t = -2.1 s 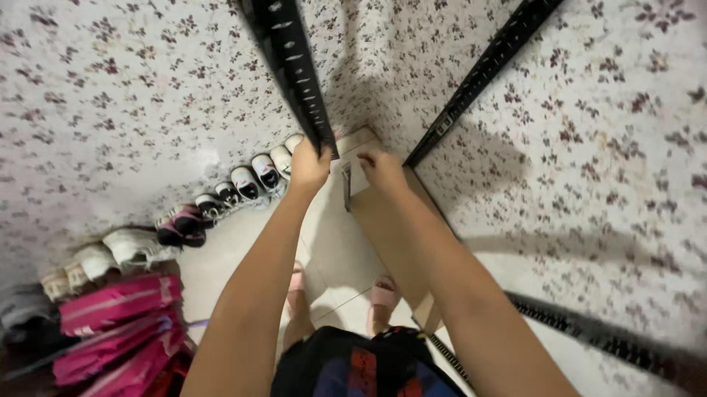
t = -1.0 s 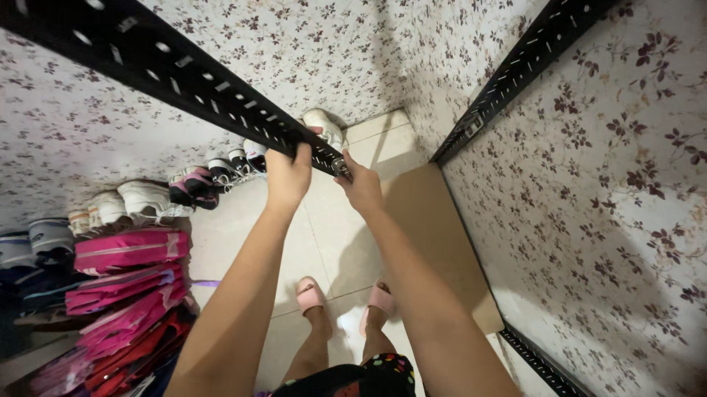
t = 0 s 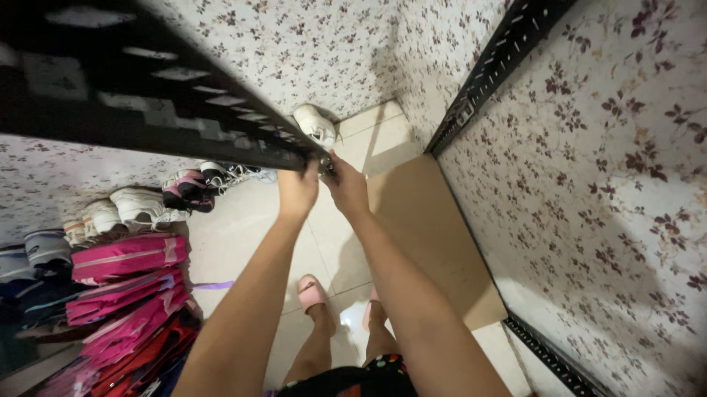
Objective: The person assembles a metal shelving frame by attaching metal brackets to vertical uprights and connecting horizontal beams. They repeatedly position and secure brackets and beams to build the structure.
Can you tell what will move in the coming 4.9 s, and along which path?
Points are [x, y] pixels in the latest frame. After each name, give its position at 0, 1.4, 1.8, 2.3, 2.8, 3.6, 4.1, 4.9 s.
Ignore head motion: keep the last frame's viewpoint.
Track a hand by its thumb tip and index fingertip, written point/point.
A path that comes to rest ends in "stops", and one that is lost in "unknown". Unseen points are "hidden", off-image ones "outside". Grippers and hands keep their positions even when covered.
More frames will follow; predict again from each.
black perforated metal upright: [210, 116] [198, 129] [199, 139] [204, 148] [206, 133] [209, 109] [260, 109] [264, 179]
left hand: [313, 155]/[312, 150] [307, 154]/[309, 157] [307, 155]/[309, 156] [312, 157]/[314, 158] [308, 156]/[313, 159] [299, 152]/[300, 153] [305, 195]/[302, 188] [261, 171]/[256, 168]
right hand: [322, 177]/[332, 150] [328, 181]/[342, 141] [324, 181]/[333, 149] [321, 180]/[334, 143] [320, 186]/[336, 147] [326, 182]/[331, 147] [297, 166]/[288, 144] [292, 169]/[278, 155]

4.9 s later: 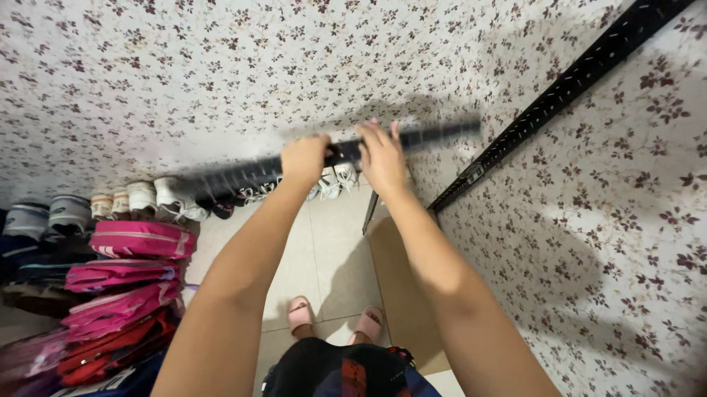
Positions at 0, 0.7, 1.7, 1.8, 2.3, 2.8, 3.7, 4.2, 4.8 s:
black perforated metal upright: [335, 154] [336, 121] [287, 109] [289, 109] [289, 121] [296, 116] [306, 108] [298, 118] [287, 134]
left hand: [329, 152]/[325, 150] [355, 180]/[348, 156] [357, 162]/[355, 157] [358, 162]/[355, 157] [367, 167]/[366, 162] [361, 162]/[360, 159] [364, 162]/[363, 159] [362, 168]/[361, 164] [354, 170]/[361, 157]
right hand: [363, 148]/[358, 134] [346, 148]/[345, 138] [361, 184]/[372, 166] [360, 185]/[373, 164] [363, 182]/[371, 167] [361, 181]/[369, 169] [357, 187]/[370, 164] [356, 186]/[371, 164] [356, 178]/[369, 162]

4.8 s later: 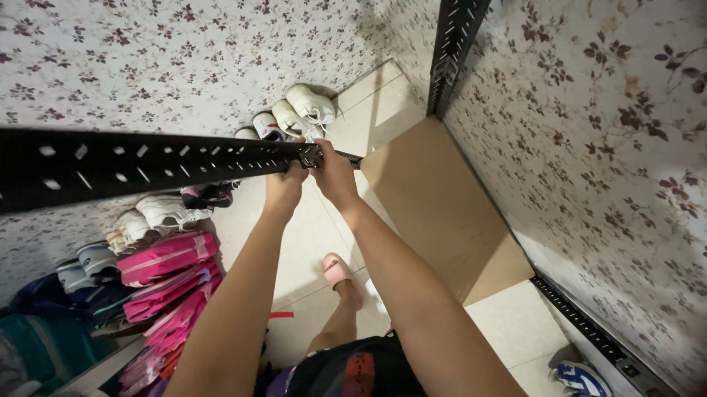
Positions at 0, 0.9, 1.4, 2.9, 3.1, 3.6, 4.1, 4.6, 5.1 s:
black perforated metal upright: [193, 160] [205, 145] [183, 98] outside outside [682, 97] stops
left hand: [298, 163]/[301, 141] [250, 137]/[268, 133] [284, 125]/[285, 122] outside outside [467, 72]/outside [574, 298]/[561, 295] [530, 346]/[561, 344] outside
right hand: [309, 168]/[316, 141] [311, 171]/[318, 131] [298, 159]/[302, 130] outside outside [546, 108]/[590, 57] [612, 328]/[618, 347] [542, 372]/[565, 373] outside

